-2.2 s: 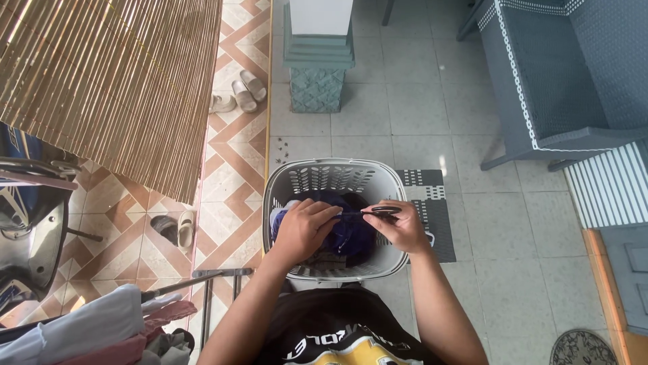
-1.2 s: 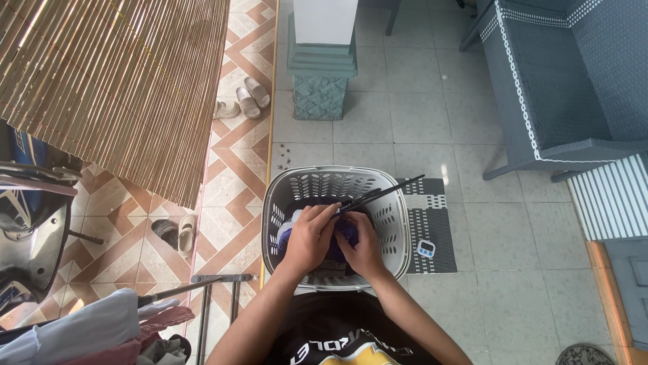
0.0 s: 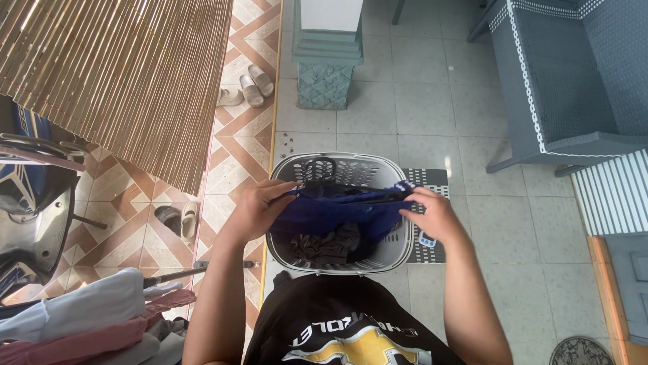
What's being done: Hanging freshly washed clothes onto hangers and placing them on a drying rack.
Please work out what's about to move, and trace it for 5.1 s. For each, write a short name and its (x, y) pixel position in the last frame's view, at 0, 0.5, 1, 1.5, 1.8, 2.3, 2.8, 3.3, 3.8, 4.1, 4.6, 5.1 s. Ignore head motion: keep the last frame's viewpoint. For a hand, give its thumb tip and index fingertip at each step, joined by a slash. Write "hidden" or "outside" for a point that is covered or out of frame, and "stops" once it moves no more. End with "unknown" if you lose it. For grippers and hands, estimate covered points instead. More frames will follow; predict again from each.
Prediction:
dark blue athletic shorts: (339, 211) (342, 210) (341, 211) (350, 210) (353, 201) (368, 193) (369, 188) (364, 199) (368, 199) (365, 209) (364, 220) (365, 218)
black plastic hanger: (329, 189) (352, 186) (352, 168) (354, 177) (353, 171) (357, 164) (357, 171) (365, 176) (364, 175) (367, 192) (376, 204) (381, 189)
left hand: (293, 199)/(299, 183) (314, 199)/(324, 180) (282, 188)/(289, 173) (326, 196)/(319, 196) (323, 191)/(325, 182) (334, 191)/(334, 183) (328, 191)/(329, 179) (325, 194)/(330, 183) (333, 194)/(332, 184) (333, 207)/(336, 197) (333, 217)/(339, 207) (322, 199)/(312, 179)
right hand: (400, 213)/(405, 201) (395, 196)/(403, 185) (400, 188)/(400, 183) (392, 185)/(394, 173) (422, 179)/(418, 161) (423, 170)/(426, 167) (419, 192)/(423, 181) (424, 181)/(422, 166) (414, 191)/(420, 189) (399, 215)/(405, 209) (394, 213)/(399, 190) (407, 199)/(405, 197)

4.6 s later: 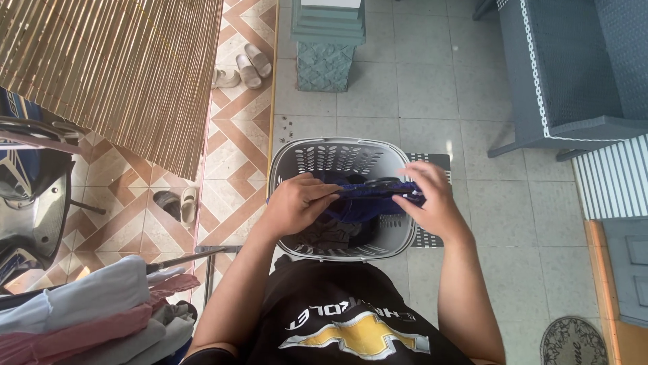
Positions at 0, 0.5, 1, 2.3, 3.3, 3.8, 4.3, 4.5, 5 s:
dark blue athletic shorts: (364, 203) (365, 200) (364, 204) (360, 193) (370, 195) (365, 195) (356, 196) (357, 197) (351, 193)
black plastic hanger: (377, 187) (382, 171) (391, 175) (386, 147) (377, 151) (379, 158) (371, 162) (364, 170) (349, 163)
left hand: (332, 199)/(338, 189) (321, 181)/(311, 160) (298, 188)/(303, 178) (308, 163)/(308, 146) (312, 175)/(312, 161) (306, 171)/(301, 155) (302, 176)/(298, 161) (308, 184)/(306, 168) (292, 178)/(290, 164)
right hand: (395, 195)/(400, 172) (408, 182)/(407, 180) (418, 187)/(415, 176) (425, 171)/(425, 165) (426, 172)/(433, 159) (421, 181)/(423, 174) (404, 179)/(405, 174) (402, 183)/(402, 178) (409, 191)/(404, 164)

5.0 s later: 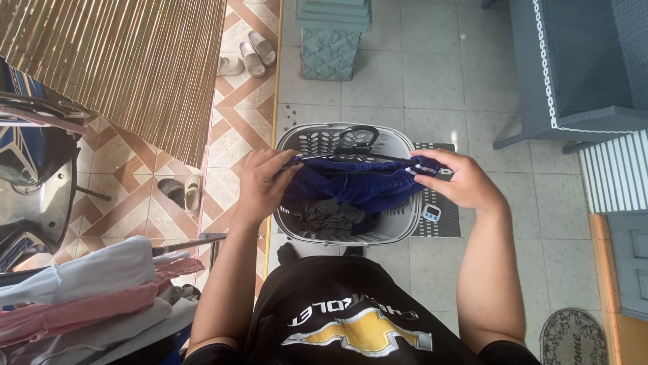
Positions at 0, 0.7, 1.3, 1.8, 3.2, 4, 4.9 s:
black plastic hanger: (354, 153) (354, 132) (359, 131) (363, 136) (366, 137) (353, 132) (359, 156)
left hand: (297, 167)/(294, 153) (303, 143)/(292, 135) (291, 146)/(289, 134) (301, 163)/(297, 148) (300, 163)/(299, 147) (291, 162)/(290, 150) (295, 177)/(294, 162)
right hand: (416, 182)/(410, 154) (421, 161)/(413, 150) (415, 161)/(410, 153) (418, 157)/(412, 144) (416, 157)/(412, 145) (422, 158)/(431, 147) (403, 174)/(400, 170)

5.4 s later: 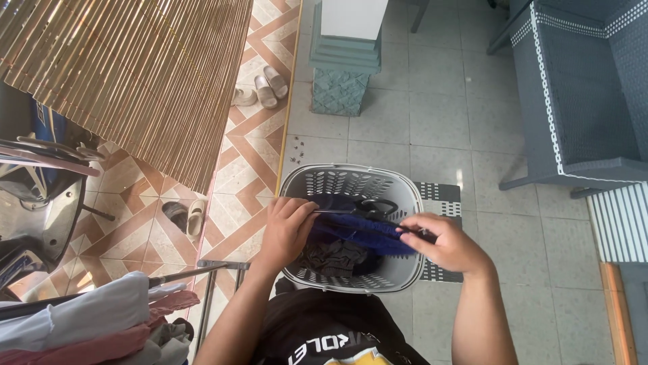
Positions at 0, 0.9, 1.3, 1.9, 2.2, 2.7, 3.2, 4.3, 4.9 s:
dark blue athletic shorts: (359, 233) (301, 231) (219, 244) (100, 271) (56, 279) outside outside outside outside
black plastic hanger: (367, 214) (274, 214) (174, 221) outside outside outside outside outside outside
left hand: (317, 215)/(316, 206) (270, 219)/(226, 194) (166, 239)/(105, 215) outside outside outside outside outside outside
right hand: (402, 240)/(398, 234) (340, 238)/(326, 226) (259, 233)/(242, 226) (57, 258)/(31, 252) outside outside outside outside outside

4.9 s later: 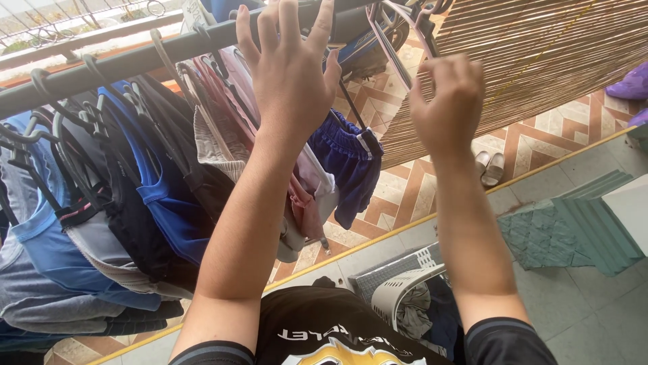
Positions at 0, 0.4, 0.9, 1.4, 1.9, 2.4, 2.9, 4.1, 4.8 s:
pink plastic hanger: (405, 41) (411, 58) (443, 60) (530, 117) (603, 301) outside outside outside outside
faded blue denim shorts: (441, 309) (441, 309) (441, 309) (441, 309) (441, 309) (441, 309) (447, 313) (434, 317) (488, 326)
left hand: (331, 50)/outside (363, 45)/(358, 16) (409, 48)/(413, 17) (476, 96)/(488, 70) (524, 262)/(538, 259) (473, 302)/(478, 295) (425, 305)/(425, 300) (432, 291)/(429, 287) (477, 304)/(478, 294)
right hand: (418, 78)/(425, 70) (432, 70)/(434, 63) (474, 59)/(475, 44) (554, 154)/(556, 144) (570, 328)/(575, 313) outside outside/(534, 361) outside/(529, 358) outside

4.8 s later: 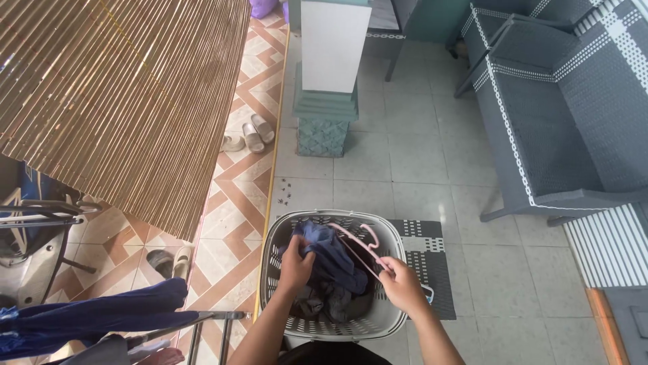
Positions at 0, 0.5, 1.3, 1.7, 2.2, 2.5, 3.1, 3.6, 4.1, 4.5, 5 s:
pink plastic hanger: (361, 248) (361, 282) (386, 303) (386, 303) (386, 303) (386, 303) (386, 303) (386, 303) (386, 303) (386, 303) (370, 268)
faded blue denim shorts: (332, 255) (330, 278) (327, 277) (332, 278) (342, 263) (342, 256) (336, 254) (338, 249) (352, 273) (341, 285) (315, 294)
left hand: (312, 252)/(306, 244) (320, 285)/(321, 273) (320, 282)/(322, 272) (319, 272)/(319, 262) (304, 255)/(300, 245) (306, 256)/(301, 234) (357, 287)/(326, 246) (322, 259)/(328, 246) (316, 267)/(337, 252) (302, 273)/(318, 265) (265, 274)/(285, 264)
right hand: (382, 272)/(378, 262) (373, 282)/(368, 273) (339, 292)/(334, 264) (352, 291)/(346, 279) (366, 241)/(361, 238) (358, 228)/(353, 227) (345, 229)/(342, 231) (367, 232)/(354, 229) (332, 266)/(328, 249) (334, 273)/(327, 259) (357, 288)/(348, 280)

